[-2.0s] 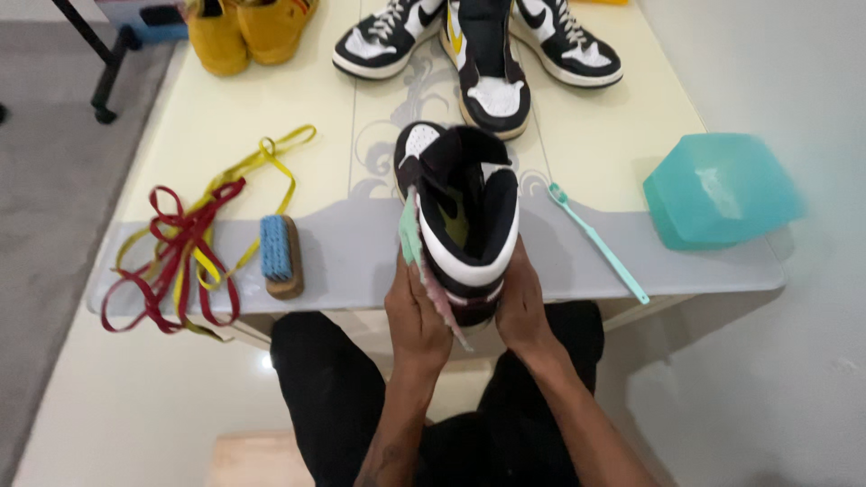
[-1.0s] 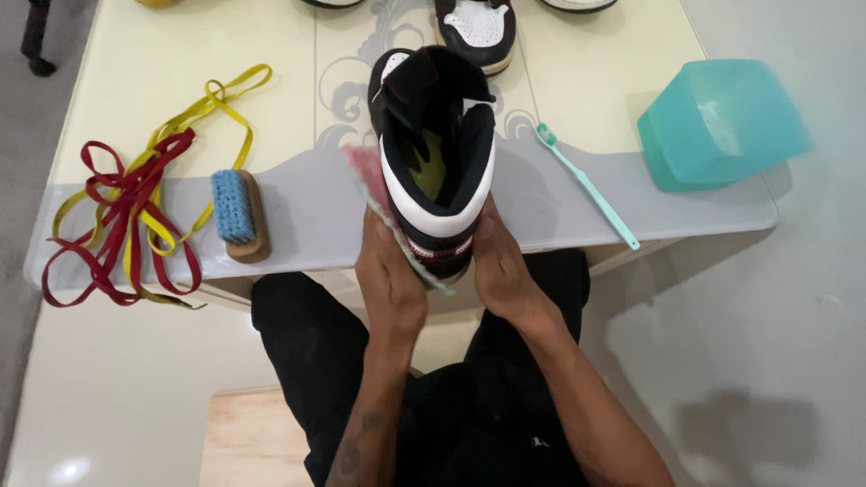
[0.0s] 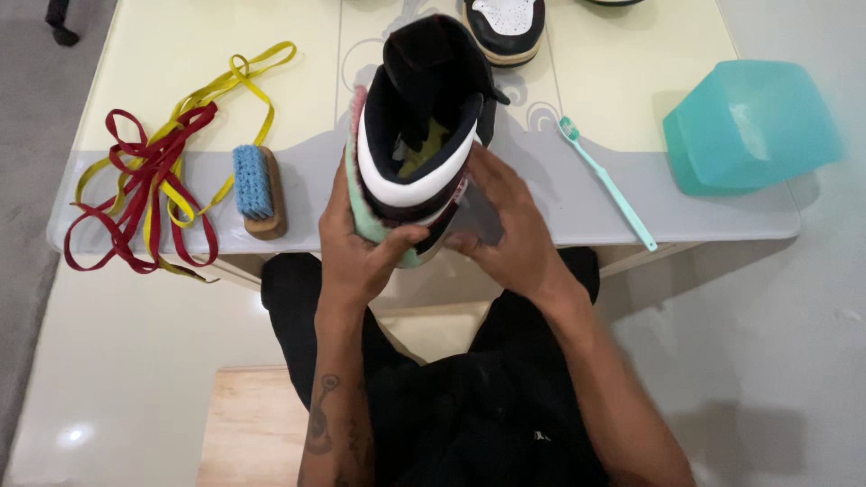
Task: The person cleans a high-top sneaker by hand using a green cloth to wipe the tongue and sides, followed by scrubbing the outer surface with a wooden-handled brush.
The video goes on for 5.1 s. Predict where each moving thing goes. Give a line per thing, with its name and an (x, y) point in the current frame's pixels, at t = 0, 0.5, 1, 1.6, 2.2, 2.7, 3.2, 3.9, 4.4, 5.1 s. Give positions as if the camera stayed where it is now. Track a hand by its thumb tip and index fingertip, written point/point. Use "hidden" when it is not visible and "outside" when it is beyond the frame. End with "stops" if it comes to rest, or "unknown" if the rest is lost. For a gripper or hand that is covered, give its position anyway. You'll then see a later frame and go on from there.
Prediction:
black and white high-top sneaker with red stitching: (422, 135) (446, 146) (452, 139) (444, 121) (430, 124) (434, 117) (434, 119) (428, 121) (433, 125) (432, 111)
green and pink cloth: (364, 196) (407, 213) (432, 212) (419, 182) (386, 214) (445, 242) (442, 219) (436, 240) (437, 238) (449, 226)
left hand: (422, 234)/(353, 106) (383, 174)/(390, 119) (381, 174)/(382, 104) (421, 211)/(385, 120) (456, 225)/(366, 174) (413, 237)/(388, 207) (432, 232)/(368, 174) (419, 244)/(377, 197) (434, 246)/(391, 206) (432, 230)/(402, 186)
right hand: (449, 239)/(465, 147) (474, 220)/(473, 151) (477, 216)/(476, 149) (470, 214)/(476, 150) (500, 191)/(460, 148) (488, 229)/(501, 221) (499, 202)/(534, 182) (439, 248)/(482, 208) (449, 251)/(491, 210) (454, 226)/(487, 192)

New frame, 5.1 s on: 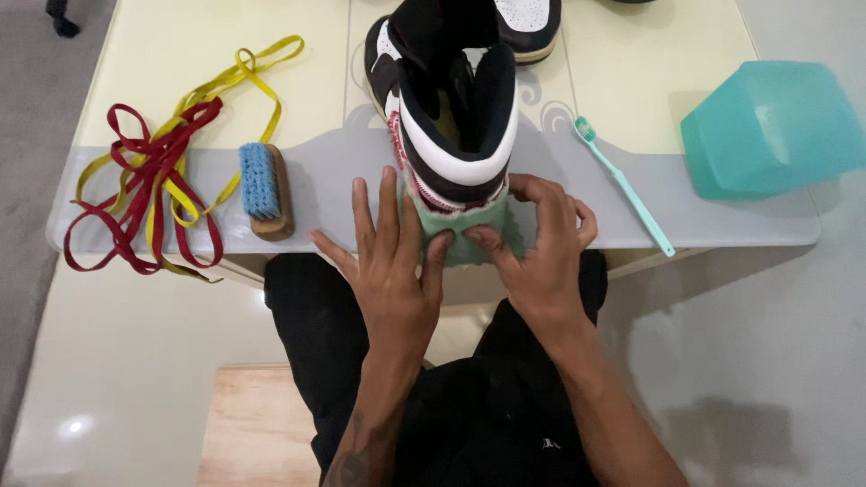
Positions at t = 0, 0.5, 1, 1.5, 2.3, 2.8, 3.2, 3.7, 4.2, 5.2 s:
black and white high-top sneaker with red stitching: (447, 108) (447, 109) (434, 111) (434, 111) (434, 111) (434, 111) (435, 107) (395, 200) (433, 195) (465, 158)
green and pink cloth: (460, 227) (459, 231) (451, 250) (358, 302) (304, 86) stops
wooden brush with blue bristles: (265, 189) (265, 189) (265, 189) (265, 189) (315, 207) (521, 277) (594, 257) (580, 207) (541, 226) (465, 254)
left hand: (445, 233)/(415, 187) (447, 239)/(412, 195) (425, 261)/(423, 242) (279, 312)/(298, 305) (273, 250)/(246, 230) (444, 338)/(427, 290) (483, 214)/(380, 154) (342, 291)/(317, 231) (406, 270)/(366, 232) (419, 201)/(385, 203)
right hand: (469, 229)/(503, 194) (465, 239)/(500, 186) (486, 264)/(499, 254) (353, 291)/(346, 278) (326, 225)/(315, 194) (519, 302)/(513, 281) (610, 273)/(603, 232) (548, 222)/(587, 179) (529, 235)/(533, 204) (435, 273)/(463, 237)

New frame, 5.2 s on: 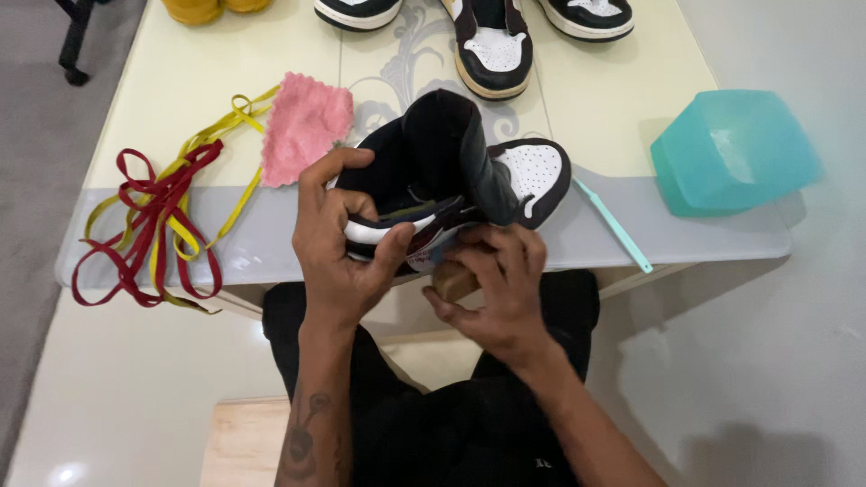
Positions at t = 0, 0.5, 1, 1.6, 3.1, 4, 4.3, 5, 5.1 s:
black and white high-top sneaker with red stitching: (447, 183) (442, 183) (437, 175) (427, 173) (438, 179) stops
wooden brush with blue bristles: (456, 273) (515, 243) (497, 258) (511, 278) (426, 248) (523, 232) (456, 253) (510, 241) (547, 231)
left hand: (402, 222)/(373, 226) (360, 179)/(351, 190) (348, 185)/(359, 185) (408, 211)/(400, 195) (397, 216)/(340, 155) (369, 209)/(342, 164) (367, 210)/(344, 165) (367, 213)/(341, 168) (369, 214)/(335, 165)
right hand: (425, 291)/(449, 256) (486, 248)/(516, 221) (464, 278)/(500, 237) (497, 294)/(510, 208) (436, 266)/(430, 219) (518, 247)/(525, 206) (457, 272)/(447, 229) (510, 260)/(505, 219) (535, 250)/(545, 206)

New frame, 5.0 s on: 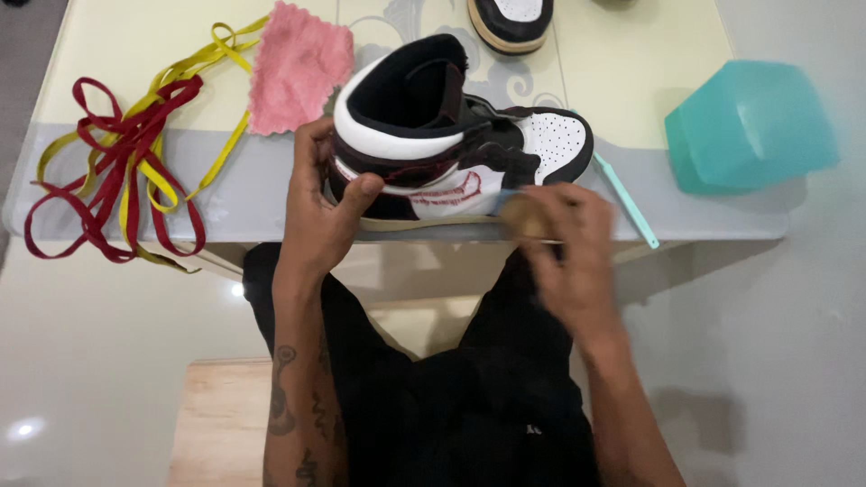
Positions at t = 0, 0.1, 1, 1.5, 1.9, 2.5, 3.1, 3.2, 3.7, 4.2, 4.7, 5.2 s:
black and white high-top sneaker with red stitching: (449, 142) (450, 143) (474, 136) (469, 133) (459, 136) (453, 131) (452, 133) (453, 132) (470, 132) (475, 127) (473, 125) (424, 191)
wooden brush with blue bristles: (525, 216) (565, 208) (468, 226) (493, 210) (560, 205) (552, 195) (532, 207) (571, 188) (560, 189) (532, 195) (453, 235) (568, 205)
left hand: (377, 175)/(346, 121) (380, 177)/(341, 118) (444, 168)/(475, 136) (437, 168)/(468, 140) (432, 174)/(461, 153) (422, 164)/(454, 145) (422, 173)/(450, 159) (428, 171)/(454, 157) (460, 181)/(457, 161) (459, 177)/(454, 163) (451, 172)/(453, 164) (380, 177)/(319, 116)
right hand: (522, 237)/(523, 192) (549, 228)/(567, 181) (462, 241)/(468, 198) (506, 233)/(510, 189) (553, 222)/(566, 183) (545, 209)/(559, 171) (537, 222)/(534, 183) (565, 207)/(572, 165) (561, 208)/(562, 163) (540, 212)/(529, 168) (456, 236)/(451, 214) (557, 227)/(560, 180)

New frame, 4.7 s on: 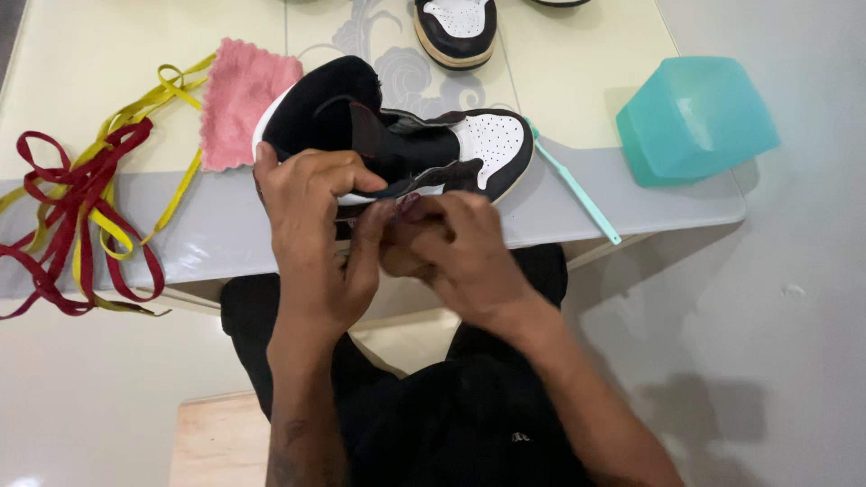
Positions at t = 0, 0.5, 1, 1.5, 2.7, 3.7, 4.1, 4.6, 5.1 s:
black and white high-top sneaker with red stitching: (392, 149) (357, 218) (376, 177) (372, 173) (386, 190) stops
wooden brush with blue bristles: (403, 253) (512, 212) (430, 261) (389, 323) (500, 278) (448, 293) (444, 274) (435, 244) (420, 239)
left hand: (378, 197)/(378, 189) (310, 208)/(236, 157) (355, 182)/(330, 123) (346, 182)/(327, 125) (342, 177)/(329, 136) (341, 180)/(333, 138) (339, 183)/(330, 140) stops
right hand: (407, 254)/(398, 233) (504, 235)/(501, 188) (436, 274)/(414, 237) (403, 328)/(365, 299) (496, 295)/(499, 256) (450, 305)/(451, 263) (447, 285)/(442, 245) (429, 256)/(426, 212) (418, 251)/(408, 206)

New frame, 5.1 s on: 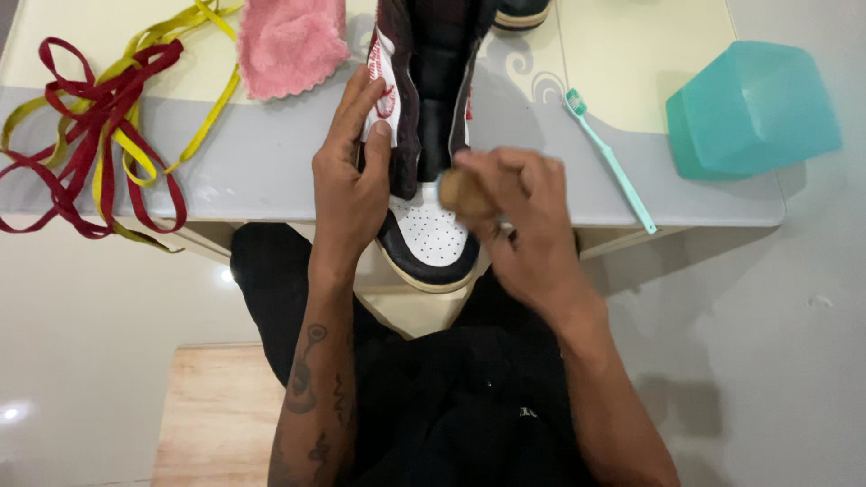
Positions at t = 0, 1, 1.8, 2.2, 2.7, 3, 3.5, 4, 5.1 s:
wooden brush with blue bristles: (465, 195) (475, 237) (502, 244) (502, 258) (502, 238) (477, 276) (477, 259) (480, 226) (547, 225)
left hand: (379, 124)/(383, 80) (405, 241)/(423, 210) (424, 287)/(415, 251) (433, 285)/(421, 248) (432, 293)/(421, 251) (435, 290)/(422, 246) (430, 292)/(416, 250) (421, 294)/(408, 252) (453, 272)/(444, 234)
right hand: (460, 208)/(459, 157) (478, 247)/(474, 207) (496, 258)/(504, 214) (499, 270)/(505, 228) (495, 251)/(501, 209) (481, 289)/(475, 252) (483, 273)/(477, 234) (488, 232)/(480, 195) (544, 248)/(555, 195)

